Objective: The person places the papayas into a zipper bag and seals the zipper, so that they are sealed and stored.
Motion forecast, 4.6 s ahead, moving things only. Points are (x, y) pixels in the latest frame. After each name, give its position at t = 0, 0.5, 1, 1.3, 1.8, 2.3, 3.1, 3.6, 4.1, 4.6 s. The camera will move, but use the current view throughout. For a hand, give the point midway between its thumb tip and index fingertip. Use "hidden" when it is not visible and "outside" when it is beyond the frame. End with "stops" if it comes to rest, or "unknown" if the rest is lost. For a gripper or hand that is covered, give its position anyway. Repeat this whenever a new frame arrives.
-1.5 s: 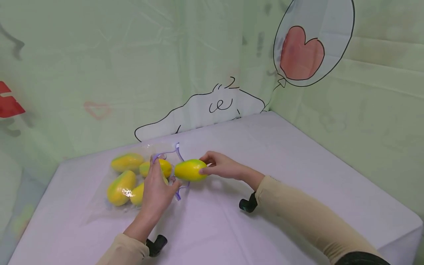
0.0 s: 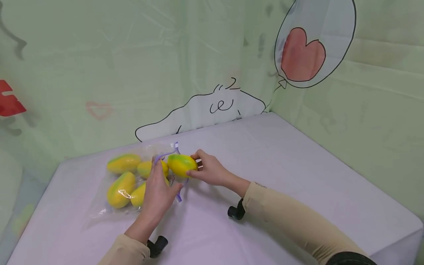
yellow-green papaya: (182, 165) (172, 157) (164, 156) (162, 154) (161, 153) (156, 149) stops
clear zipper bag with purple seal: (140, 182) (144, 181) (143, 182) (143, 181) (144, 181) (146, 182) (145, 182) (146, 181) (147, 185) (154, 184)
left hand: (182, 171) (185, 170) (184, 170) (184, 170) (186, 170) (186, 169) (189, 172) (191, 176) (204, 188) (185, 142)
right hand: (198, 166) (189, 159) (186, 154) (187, 153) (185, 151) (189, 154) (199, 139) (193, 141) stops

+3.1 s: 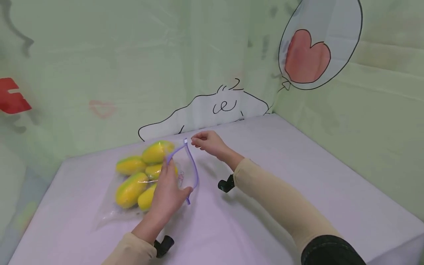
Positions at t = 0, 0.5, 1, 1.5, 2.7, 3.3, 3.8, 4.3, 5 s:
clear zipper bag with purple seal: (148, 181) (149, 180) (150, 185) (157, 184) (158, 183) (159, 182) (161, 182) (162, 184) (159, 187)
left hand: (192, 173) (194, 177) (207, 188) (188, 142) (193, 139) (191, 137) (188, 134) (190, 136) (140, 156)
right hand: (202, 140) (196, 141) (196, 140) (196, 141) (196, 144) (202, 168) (210, 194) (220, 215) (210, 177)

